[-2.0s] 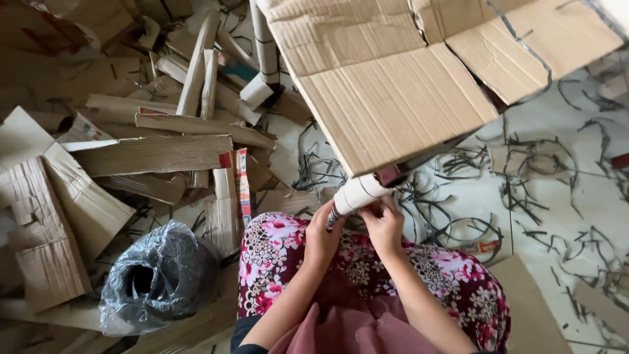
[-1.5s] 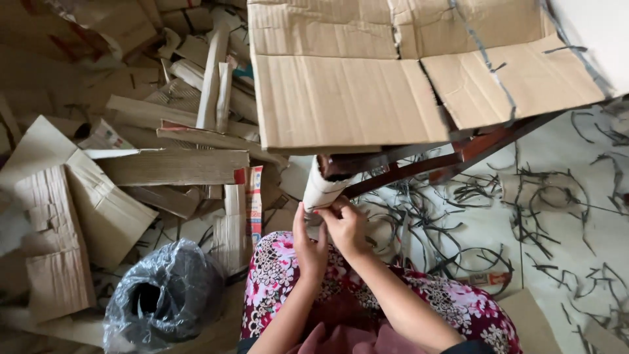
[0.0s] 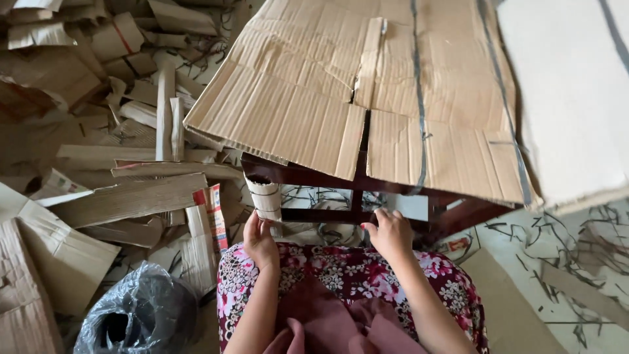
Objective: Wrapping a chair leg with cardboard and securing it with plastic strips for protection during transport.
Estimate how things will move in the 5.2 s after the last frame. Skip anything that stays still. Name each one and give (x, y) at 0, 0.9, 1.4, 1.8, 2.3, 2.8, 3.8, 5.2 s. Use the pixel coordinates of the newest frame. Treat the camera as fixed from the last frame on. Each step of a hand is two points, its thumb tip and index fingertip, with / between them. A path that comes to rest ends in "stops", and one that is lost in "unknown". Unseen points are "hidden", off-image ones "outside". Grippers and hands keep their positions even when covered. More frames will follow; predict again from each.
dark wooden chair covered in cardboard: (378, 138) (361, 146) stops
cardboard strip with red printed side: (218, 216) (218, 216) (218, 216) (185, 215) (265, 251) (341, 224) (338, 216) (333, 218)
left hand: (270, 221)/(257, 211) (210, 270)/(204, 263) (227, 238)/(223, 245) (191, 255)/(187, 244) (242, 257)/(251, 250) (351, 217)/(353, 220) unknown
right hand: (366, 226)/(377, 215) (325, 265)/(319, 253) (289, 290)/(282, 282) (289, 288)/(283, 280) (310, 287)/(306, 280) (354, 272)/(352, 262) (359, 230)/(347, 213) (374, 208)/(365, 218)

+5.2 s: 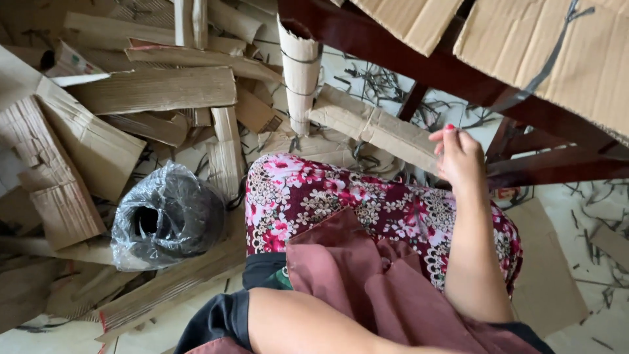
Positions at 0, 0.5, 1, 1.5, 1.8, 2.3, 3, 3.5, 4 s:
cardboard strip with red printed side: (378, 132) (378, 132) (378, 132) (378, 132) (378, 132) (391, 138) (389, 138) (386, 139) (393, 138)
black plastic tying strip: hidden (425, 169) (423, 162) (404, 158) (399, 157) (392, 161) stops
left hand: (484, 325)/(501, 341) (417, 187)/(424, 176) (408, 185)/(416, 169) (390, 174)/(399, 167) (389, 168)/(400, 161) (376, 175)/(385, 169) (388, 177)/(368, 152) (387, 179)/(391, 180) (385, 177)/(386, 180)
right hand: (448, 127)/(433, 139) (433, 132)/(453, 118) (423, 146)/(425, 138) (401, 145)/(413, 125) (399, 143)/(413, 153) (403, 144)/(410, 127) (405, 143)/(417, 121) (399, 143)/(409, 127) (402, 149)/(402, 140)

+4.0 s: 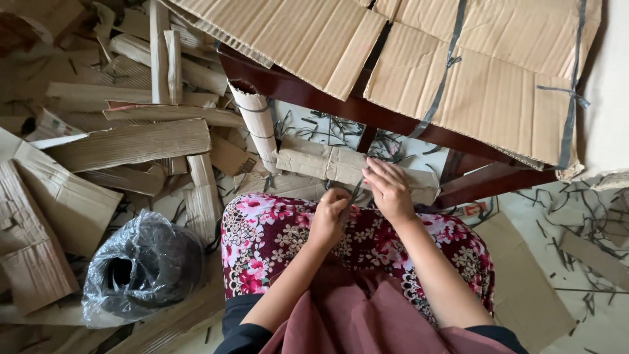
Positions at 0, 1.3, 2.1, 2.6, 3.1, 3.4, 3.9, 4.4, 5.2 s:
black plastic tying strip: (357, 189) (372, 175) (366, 174) (366, 174) (372, 176) (369, 178) (372, 173) (373, 178) (372, 178)
left hand: (350, 204)/(352, 207) (367, 168)/(372, 157) (362, 181)/(356, 148) (362, 178)/(360, 161) (365, 189)/(364, 188) (361, 200)/(359, 201) (359, 192)/(365, 179) (367, 182)/(368, 183) (369, 185)/(365, 185)
right hand: (364, 177)/(362, 169) (376, 174)/(372, 177) (374, 169)/(370, 169) (372, 175)/(366, 175) (384, 165)/(380, 161) (379, 155)/(372, 156) (380, 151)/(377, 154) (380, 175)/(384, 167) (372, 175)/(372, 174)

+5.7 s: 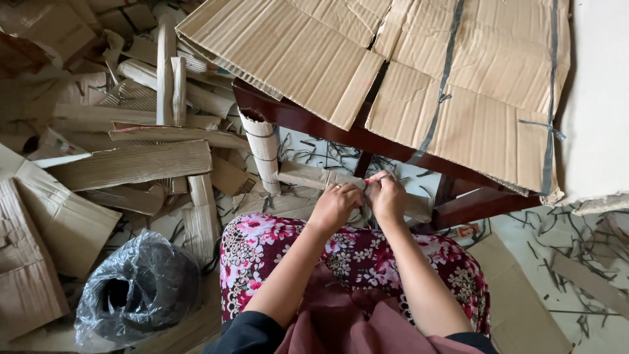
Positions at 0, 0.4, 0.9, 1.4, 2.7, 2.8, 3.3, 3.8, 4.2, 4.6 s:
left hand: (363, 205)/(357, 203) (362, 200)/(362, 197) (361, 192)/(366, 190) (363, 189)/(363, 184) (356, 193)/(343, 164) (357, 191)/(349, 169) (361, 193)/(360, 187) (361, 197)/(360, 191) (346, 206)/(349, 206) (344, 252)/(338, 249)
right hand: (368, 180)/(372, 181) (369, 175)/(372, 179) (371, 190)/(368, 192) (367, 189)/(369, 187) (368, 188)/(359, 185) (368, 187)/(360, 184) (367, 194)/(367, 198) (366, 190)/(364, 195) (373, 178)/(367, 177) (364, 213)/(358, 204)

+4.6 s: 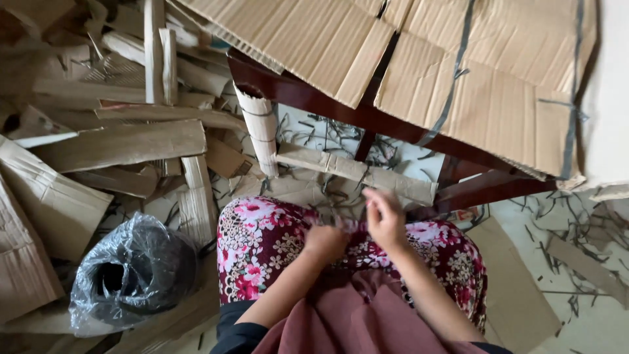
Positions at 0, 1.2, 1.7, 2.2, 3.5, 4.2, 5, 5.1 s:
black-handled scissors: hidden (362, 209) (376, 235) (365, 230) (369, 218) (359, 232) hidden hidden
left hand: (346, 238)/(340, 235) (345, 218)/(335, 204) (353, 174)/(357, 170) (359, 180)/(364, 165) (347, 186)/(344, 186) (362, 234)/(379, 218) (342, 212)/(340, 210) (344, 213)/(344, 209)
right hand: (367, 199)/(360, 190) (365, 232)/(370, 238) (381, 250)/(382, 242) (383, 252)/(389, 237) (388, 231)/(370, 247) (379, 253)/(368, 266) (365, 221)/(366, 214) (365, 213)/(364, 208)

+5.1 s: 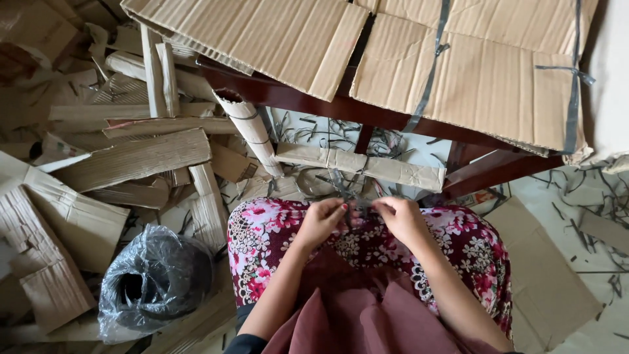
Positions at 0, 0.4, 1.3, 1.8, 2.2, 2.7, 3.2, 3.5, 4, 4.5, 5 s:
short black plastic strip: (350, 204) (358, 204) (382, 202) (385, 207) (385, 207) (387, 204) (386, 207) (388, 211) stops
left hand: (352, 209)/(352, 205) (356, 210)/(361, 202) (379, 205)/(371, 195) (385, 210)/(377, 202) (383, 208)/(377, 202) (382, 207)/(379, 200) (384, 210)/(381, 203) (385, 215)/(383, 207) (389, 217)/(385, 211) stops
right hand: (375, 207)/(373, 202) (364, 204)/(364, 203) (376, 216)/(382, 212) (388, 208)/(387, 203) (389, 208)/(386, 204) (393, 209)/(392, 203) (388, 211)/(387, 200) (389, 218)/(389, 206) (394, 219)/(400, 217) (392, 222)/(397, 217) (392, 216)/(400, 212)

